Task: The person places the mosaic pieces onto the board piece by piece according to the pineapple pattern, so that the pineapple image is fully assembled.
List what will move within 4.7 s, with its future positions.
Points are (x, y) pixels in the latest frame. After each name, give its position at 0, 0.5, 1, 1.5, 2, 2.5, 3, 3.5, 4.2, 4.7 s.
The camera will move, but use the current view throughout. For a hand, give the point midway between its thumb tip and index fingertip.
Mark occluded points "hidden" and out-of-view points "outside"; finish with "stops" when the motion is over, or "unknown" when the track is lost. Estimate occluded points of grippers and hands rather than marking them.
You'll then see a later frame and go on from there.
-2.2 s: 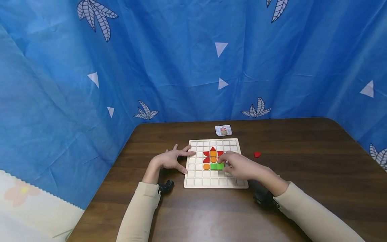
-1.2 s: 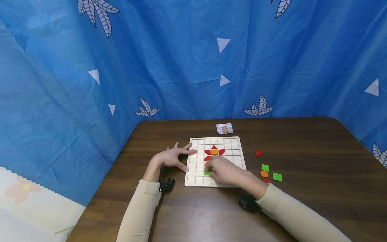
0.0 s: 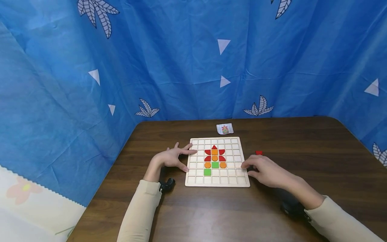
orange round tile: (265, 174) (265, 174) (265, 175) (258, 173) (246, 173) (229, 173) (220, 173) (215, 172) stops
right hand: (245, 174) (265, 176) (265, 178) (258, 175) (246, 175) (229, 176) (219, 176) (216, 174) (231, 175) (250, 173)

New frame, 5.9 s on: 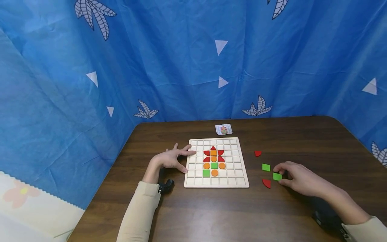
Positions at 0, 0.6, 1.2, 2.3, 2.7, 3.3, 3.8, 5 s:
green square tile: (278, 177) (270, 174) (246, 169) (222, 173) stops
red quarter-circle tile: (267, 183) (267, 183) (267, 183) (267, 183) (267, 183) (267, 183) (267, 183) (257, 179)
right hand: (278, 180) (271, 177) (246, 172) (223, 178) (226, 177) (246, 177) (261, 183) (259, 184)

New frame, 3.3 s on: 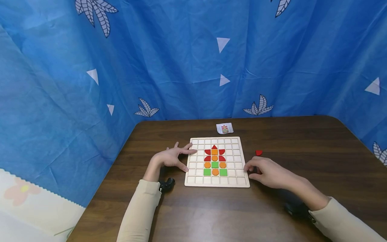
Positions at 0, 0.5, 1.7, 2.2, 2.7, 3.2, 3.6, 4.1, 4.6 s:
red quarter-circle tile: (267, 182) (267, 182) (258, 178) (235, 172) (217, 175) (208, 180) stops
right hand: (247, 177) (262, 183) (260, 183) (238, 176) (218, 180) (210, 184) (209, 183) (209, 183) (220, 181)

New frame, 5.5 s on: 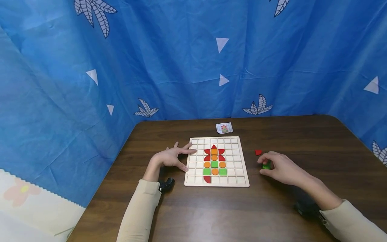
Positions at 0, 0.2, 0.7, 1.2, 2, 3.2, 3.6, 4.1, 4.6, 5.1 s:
green square tile: (267, 166) (267, 166) (267, 166) (263, 166) (232, 170) (215, 180) stops
right hand: (260, 170) (267, 170) (270, 172) (266, 169) (235, 172) (219, 181) (230, 171) (249, 156) (257, 154) (258, 154)

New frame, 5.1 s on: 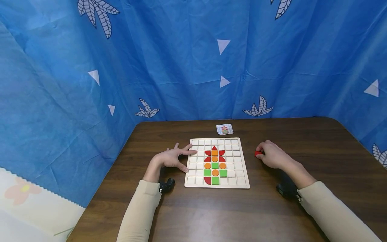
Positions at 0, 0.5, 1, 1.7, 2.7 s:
red quarter-circle tile: (258, 154) (250, 156) (235, 167) (224, 179) (223, 180)
right hand: (258, 156) (250, 158) (235, 170) (223, 184) (221, 185)

